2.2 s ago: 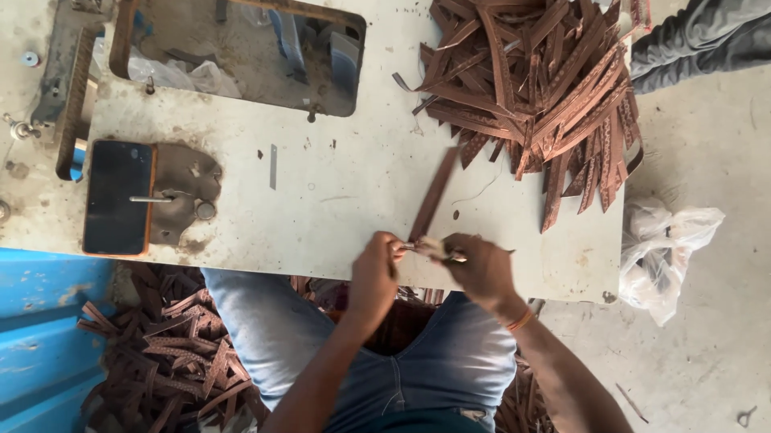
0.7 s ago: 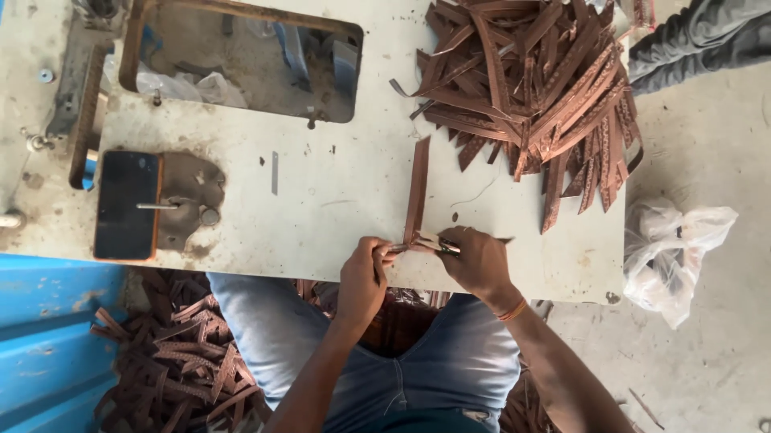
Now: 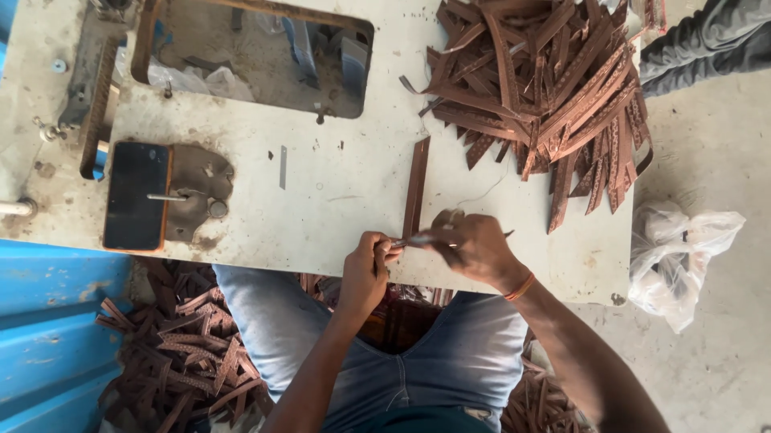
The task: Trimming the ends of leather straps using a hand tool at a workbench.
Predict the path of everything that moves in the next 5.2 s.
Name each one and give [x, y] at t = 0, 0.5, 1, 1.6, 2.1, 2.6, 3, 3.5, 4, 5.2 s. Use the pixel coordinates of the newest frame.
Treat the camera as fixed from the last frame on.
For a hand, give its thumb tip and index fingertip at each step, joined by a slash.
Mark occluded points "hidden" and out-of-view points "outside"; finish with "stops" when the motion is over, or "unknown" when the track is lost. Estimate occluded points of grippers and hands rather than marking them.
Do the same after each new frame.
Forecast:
metal thread snips: [431, 239] [480, 236] [469, 179] [459, 242] [445, 225] [434, 234] [426, 241] [444, 250] [429, 243] [422, 239]
brown V-shaped leather strap: [414, 216] [466, 205] hidden hidden hidden hidden hidden hidden hidden hidden
brown V-shaped leather strap: hidden hidden [478, 154] [415, 212] [404, 212] [403, 214] [415, 209] [417, 213] stops
left hand: [383, 243]/[385, 243] [327, 282]/[331, 282] [372, 290]/[359, 281] [395, 323]/[390, 321] [391, 245]/[385, 231] [393, 246]/[387, 234] [408, 242]/[404, 234] [406, 237]/[400, 240] [411, 238]/[405, 239] [401, 238]/[398, 239]
right hand: [431, 235]/[423, 234] [477, 237]/[475, 225] [463, 180]/[468, 174] [449, 235]/[452, 223] [448, 225]/[453, 201] [440, 237]/[433, 220] [422, 242]/[428, 235] [433, 249]/[440, 227] [433, 245]/[429, 235] [422, 241]/[425, 235]

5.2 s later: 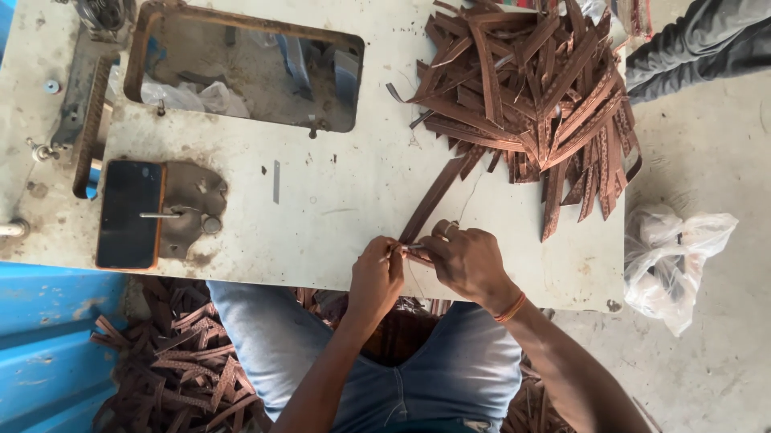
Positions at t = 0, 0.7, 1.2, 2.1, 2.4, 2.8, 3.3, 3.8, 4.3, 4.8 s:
metal thread snips: [419, 248] [420, 248] [458, 198] [432, 247] [423, 248] [424, 252] [436, 254] [425, 249] [417, 245] [421, 262]
brown V-shaped leather strap: [417, 223] [414, 223] [408, 219] [413, 222] [413, 220] [411, 222] [419, 226] [409, 221] [415, 220] [398, 234]
left hand: [399, 247]/[396, 248] [398, 247]/[394, 251] [393, 241]/[391, 244] [399, 242]/[398, 244] [400, 244]/[400, 242] [395, 242]/[397, 244] [400, 243]/[402, 245] [392, 243]/[392, 245] [391, 245]/[391, 247] [373, 270]/[380, 270]
right hand: [419, 250]/[422, 244] [425, 252]/[423, 245] [437, 207]/[448, 187] [429, 254]/[437, 231] [419, 252]/[420, 241] [425, 255]/[427, 247] [426, 256]/[437, 238] [427, 256]/[429, 240] [421, 247]/[420, 238] [417, 267]/[420, 258]

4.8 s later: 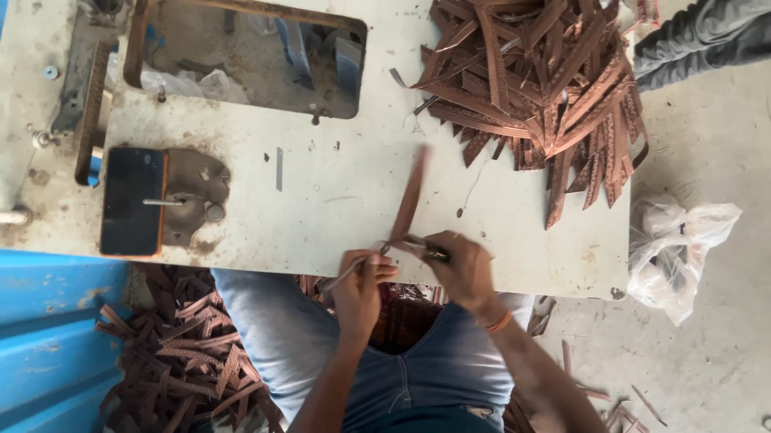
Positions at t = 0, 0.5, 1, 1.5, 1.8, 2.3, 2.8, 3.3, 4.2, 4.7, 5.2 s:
metal thread snips: [426, 249] [326, 323] [482, 96] [499, 220] [452, 189] [446, 228] [456, 241] [448, 236] [431, 235] stops
brown V-shaped leather strap: [404, 220] [277, 310] hidden hidden hidden hidden hidden hidden hidden hidden hidden
brown V-shaped leather strap: hidden hidden [492, 55] [402, 198] [408, 193] [415, 200] [437, 204] [428, 196] [418, 211] stops
left hand: [377, 256]/[384, 256] [383, 302]/[388, 305] [394, 295]/[382, 298] [407, 289]/[409, 284] [399, 217]/[395, 206] [412, 228]/[408, 221] [413, 225]/[411, 224] [420, 225]/[411, 221] [412, 232]/[405, 233] stops
right hand: [423, 254]/[426, 245] [355, 318]/[346, 279] [504, 105]/[508, 87] [479, 227]/[485, 212] [447, 191]/[453, 176] [424, 231]/[426, 219] [440, 242]/[448, 220] [437, 243]/[447, 225] [442, 238]/[438, 229] [435, 239]/[432, 234] [432, 238]/[430, 228]

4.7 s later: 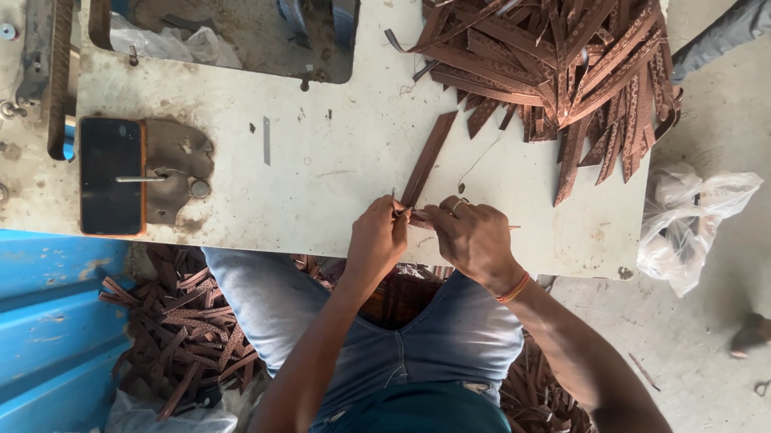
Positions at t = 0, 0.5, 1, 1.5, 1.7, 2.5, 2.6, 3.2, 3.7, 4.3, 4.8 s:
metal thread snips: [423, 215] [423, 215] [419, 215] [419, 214] [416, 214] [424, 220] [424, 217] [458, 213] [444, 221] [422, 215] [433, 221]
right hand: [433, 219]/[430, 214] [430, 219]/[427, 209] [428, 214]/[428, 212] [432, 214]/[426, 204] [433, 220]/[424, 206] [432, 222]/[432, 217] [433, 220]/[433, 215] [430, 218]/[437, 201] [437, 224]/[446, 205] [438, 222]/[428, 210] [429, 226]/[441, 209]

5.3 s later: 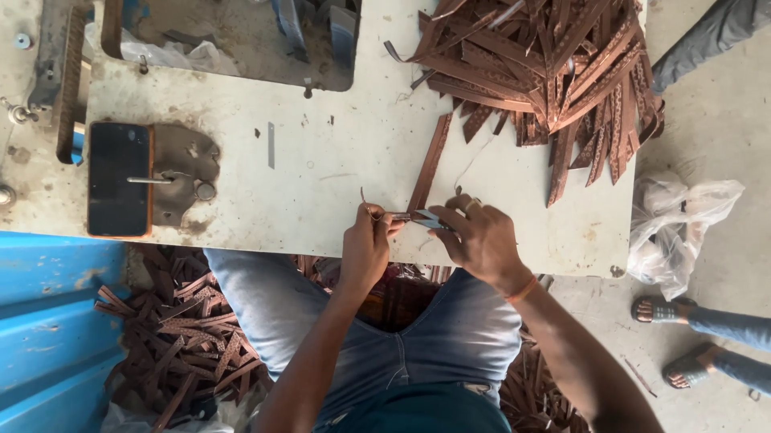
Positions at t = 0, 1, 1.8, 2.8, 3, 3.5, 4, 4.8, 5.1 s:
metal thread snips: [429, 220] [423, 218] [360, 279] [513, 203] [483, 240] [445, 198] [448, 219] [426, 225] [421, 224]
brown V-shaped leather strap: [420, 194] [417, 193] [337, 230] hidden hidden hidden hidden hidden hidden
brown V-shaped leather strap: [440, 63] [440, 63] [440, 63] [434, 118] [406, 202] [403, 201] [413, 195] stops
left hand: [388, 216]/[387, 218] [386, 217]/[386, 218] [372, 294]/[372, 301] [406, 262]/[404, 258] [408, 249]/[406, 239] [396, 233]/[394, 216] [406, 218]/[403, 218] stops
right hand: [430, 229]/[435, 212] [425, 221]/[427, 216] [368, 287]/[355, 257] [509, 187]/[500, 176] [495, 236]/[477, 218] [451, 195]/[448, 179] [431, 223]/[431, 215] [436, 229]/[433, 218] [432, 226]/[427, 221]

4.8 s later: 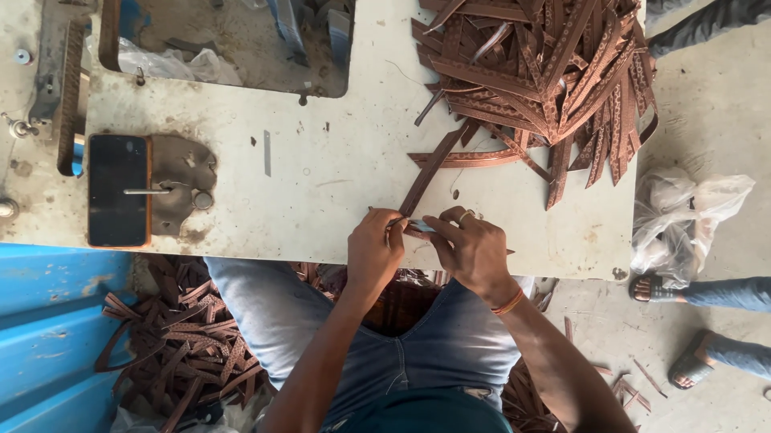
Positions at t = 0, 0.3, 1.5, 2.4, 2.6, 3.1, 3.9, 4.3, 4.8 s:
metal thread snips: [423, 226] [418, 226] [416, 221] [416, 222] [418, 222] [446, 216] [413, 226] [439, 224] [419, 239]
brown V-shaped leather strap: [413, 197] [412, 197] [405, 196] [412, 197] [412, 197] [410, 199] [408, 200] [413, 204] [393, 211]
left hand: [401, 220]/[401, 219] [400, 220]/[399, 220] [396, 219]/[393, 221] [399, 223]/[395, 223] [400, 225]/[397, 223] [398, 225]/[396, 224] [389, 226]/[385, 225] [386, 224]/[381, 224] [358, 249]/[357, 244]
right hand: [433, 230]/[429, 219] [428, 227]/[423, 222] [424, 226]/[421, 218] [422, 221]/[421, 213] [424, 222]/[422, 215] [428, 223]/[433, 211] [414, 231]/[416, 220] [424, 234]/[435, 215] [428, 246]/[416, 232]

